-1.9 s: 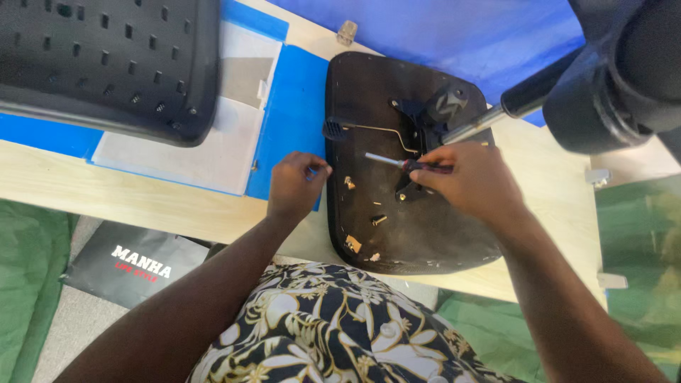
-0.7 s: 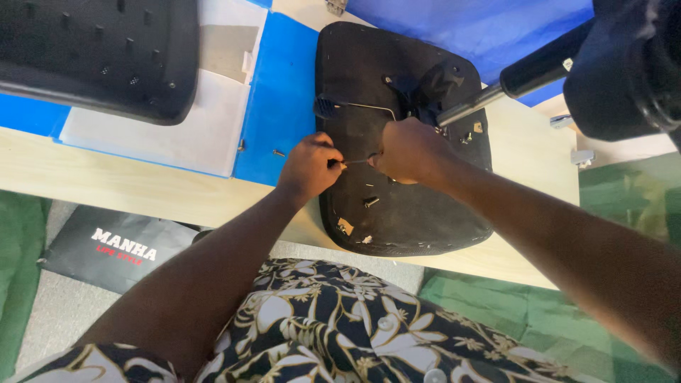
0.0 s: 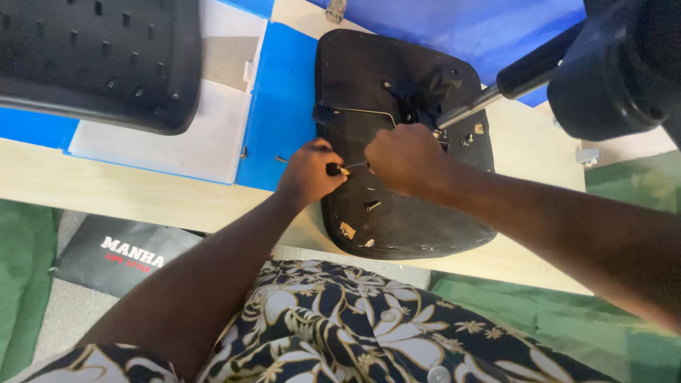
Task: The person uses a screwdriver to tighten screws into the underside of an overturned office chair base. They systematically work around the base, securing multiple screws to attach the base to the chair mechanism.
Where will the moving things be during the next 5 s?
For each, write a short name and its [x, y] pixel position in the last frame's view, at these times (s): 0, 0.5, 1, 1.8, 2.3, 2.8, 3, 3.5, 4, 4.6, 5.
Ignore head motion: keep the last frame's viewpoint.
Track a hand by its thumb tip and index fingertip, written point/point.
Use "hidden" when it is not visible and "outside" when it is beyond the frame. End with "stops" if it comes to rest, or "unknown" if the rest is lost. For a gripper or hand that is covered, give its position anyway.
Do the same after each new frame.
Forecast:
screwdriver with red and black handle: [369, 164] [368, 163] [407, 206] [403, 209] [402, 205] [399, 204] [401, 205] [442, 221] [471, 196] [461, 195] [457, 190]
left hand: [344, 179]/[340, 165] [343, 177]/[341, 167] [357, 214]/[356, 206] [366, 205]/[365, 203] [365, 202]/[367, 200] [363, 203]/[364, 199] [364, 204]/[364, 199] [362, 195]/[364, 185] [417, 201]/[420, 188] [421, 200]/[419, 195] [422, 200]/[420, 193]
right hand: [379, 169]/[390, 168] [369, 168]/[390, 154] [411, 217]/[420, 211] [408, 216]/[419, 216] [401, 205]/[415, 207] [394, 203]/[402, 212] [393, 202]/[403, 212] [443, 226]/[448, 228] [472, 204]/[479, 200] [466, 201]/[470, 197] [465, 198]/[477, 196]

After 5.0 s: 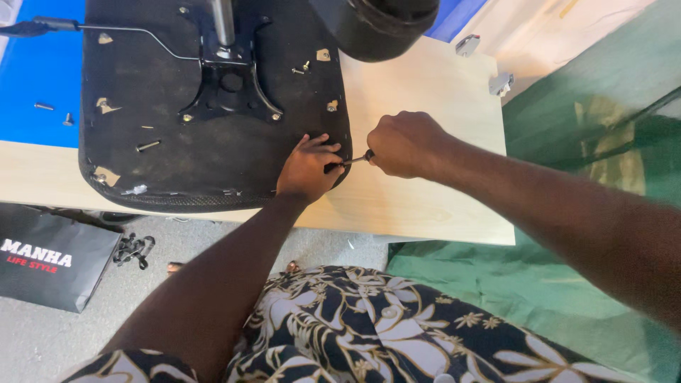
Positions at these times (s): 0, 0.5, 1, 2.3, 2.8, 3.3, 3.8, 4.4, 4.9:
screwdriver with red and black handle: [368, 156] [367, 161] [359, 160] [376, 136] [351, 105] [347, 95] [340, 97] stops
left hand: [342, 170]/[340, 162] [342, 170]/[340, 163] [341, 171]/[340, 163] [336, 162]/[331, 159] [325, 122]/[322, 119] [321, 116]/[319, 110] [319, 116]/[316, 110] stops
right hand: [375, 163]/[389, 161] [369, 162]/[394, 170] [386, 161]/[389, 166] [377, 144]/[391, 139] [359, 112]/[370, 106] [357, 99]/[370, 90] [349, 100]/[361, 90] [341, 96]/[356, 97] [337, 98]/[347, 107]

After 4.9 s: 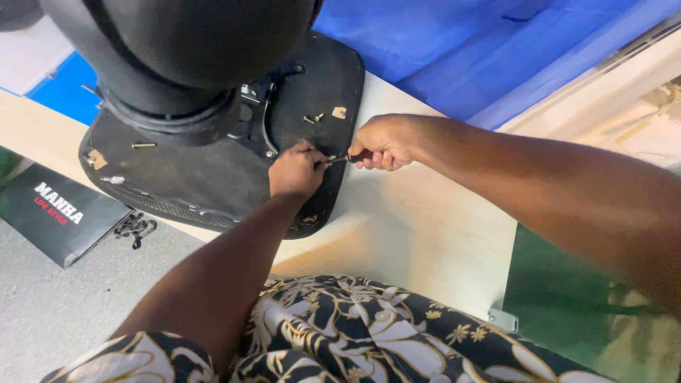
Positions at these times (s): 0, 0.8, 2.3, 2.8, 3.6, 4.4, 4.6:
screwdriver with red and black handle: [354, 157] [349, 84] [357, 169] [372, 171] [363, 144] [339, 107] [346, 79]
left hand: [325, 165]/[325, 161] [309, 170]/[308, 160] [230, 176]/[234, 164] [236, 175]/[232, 168] [176, 185]/[171, 173] [310, 144]/[296, 135] [307, 115]/[302, 103]
right hand: [351, 153]/[359, 163] [337, 112]/[345, 109] [332, 185]/[340, 184] [342, 187]/[352, 187] [341, 165]/[348, 166] [306, 134]/[328, 139] [315, 109]/[329, 110]

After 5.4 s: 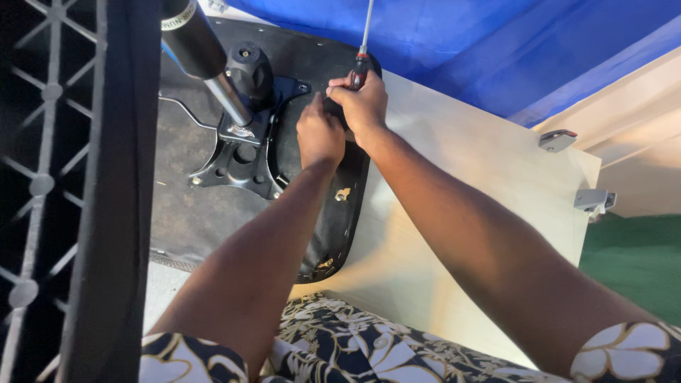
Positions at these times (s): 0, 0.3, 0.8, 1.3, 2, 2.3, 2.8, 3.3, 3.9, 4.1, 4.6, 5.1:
screwdriver with red and black handle: [362, 57] [359, 47] [343, 41] [337, 34] [340, 38] [357, 39] [378, 52] [345, 42] [341, 38] [342, 38] [333, 37] [334, 37]
left hand: [327, 117]/[319, 93] [316, 107]/[289, 71] [313, 100]/[298, 79] [315, 77]/[309, 47] [309, 73]/[313, 51] [304, 79]/[295, 39] [300, 81]/[287, 41] stops
right hand: [332, 90]/[347, 84] [332, 80]/[342, 69] [324, 73]/[333, 60] [323, 67]/[331, 62] [324, 68]/[333, 63] [348, 71]/[350, 72] [383, 41]/[397, 30] [349, 33]/[358, 19] [343, 27]/[355, 14] [342, 25]/[353, 12] [330, 27]/outside [338, 21]/outside

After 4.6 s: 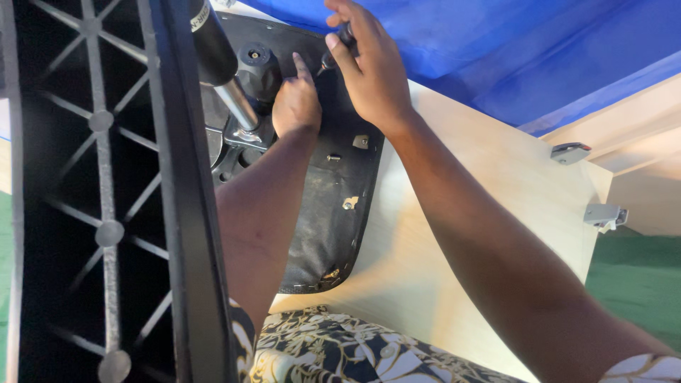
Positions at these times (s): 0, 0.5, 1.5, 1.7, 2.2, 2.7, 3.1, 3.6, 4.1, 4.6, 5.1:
left hand: [301, 91]/[289, 51] [302, 92]/[292, 52] [301, 95]/[291, 54] [300, 94]/[290, 54] [301, 93]/[291, 54] [312, 95]/[292, 58] [314, 96]/[293, 58] [313, 97]/[291, 59] [328, 117]/[302, 86] [329, 113]/[315, 104] [342, 112]/[308, 88]
right hand: [332, 42]/[335, 3] [340, 36]/outside [350, 32]/outside [345, 34]/outside [340, 35]/outside [337, 37]/[340, 4] [337, 39]/[334, 13] [347, 29]/outside [335, 32]/[337, 6] [344, 34]/[349, 10] [342, 36]/[343, 11]

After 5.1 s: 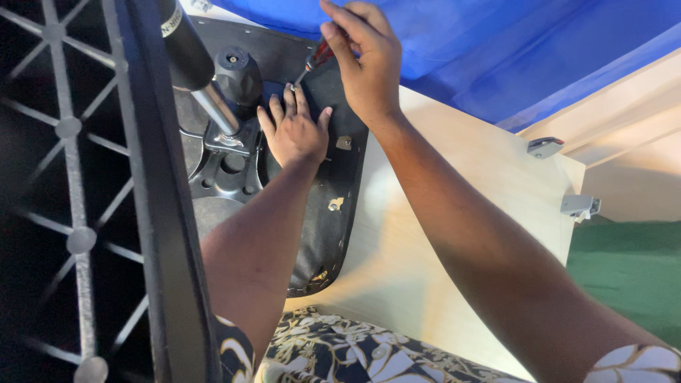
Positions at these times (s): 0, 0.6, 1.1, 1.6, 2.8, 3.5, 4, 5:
screwdriver with red and black handle: [317, 57] [303, 55] [300, 62] [309, 69] [306, 78] [303, 75] [306, 76] [308, 82]
short metal screw: [293, 87] [291, 90] [291, 93] [292, 92] [292, 97] [291, 96] [290, 98] [294, 102]
left hand: [328, 109]/[292, 85] [332, 114]/[292, 86] [332, 116]/[294, 89] [331, 117]/[294, 91] [328, 122]/[293, 94] [327, 124]/[294, 92] [334, 130]/[297, 94] [324, 140]/[296, 100]
right hand: [326, 31]/[326, 5] [313, 36]/outside [305, 54]/[298, 21] [318, 58]/[319, 27] [314, 73]/[310, 39] [314, 66]/[307, 35] [319, 65]/[314, 35] [311, 75]/[309, 45]

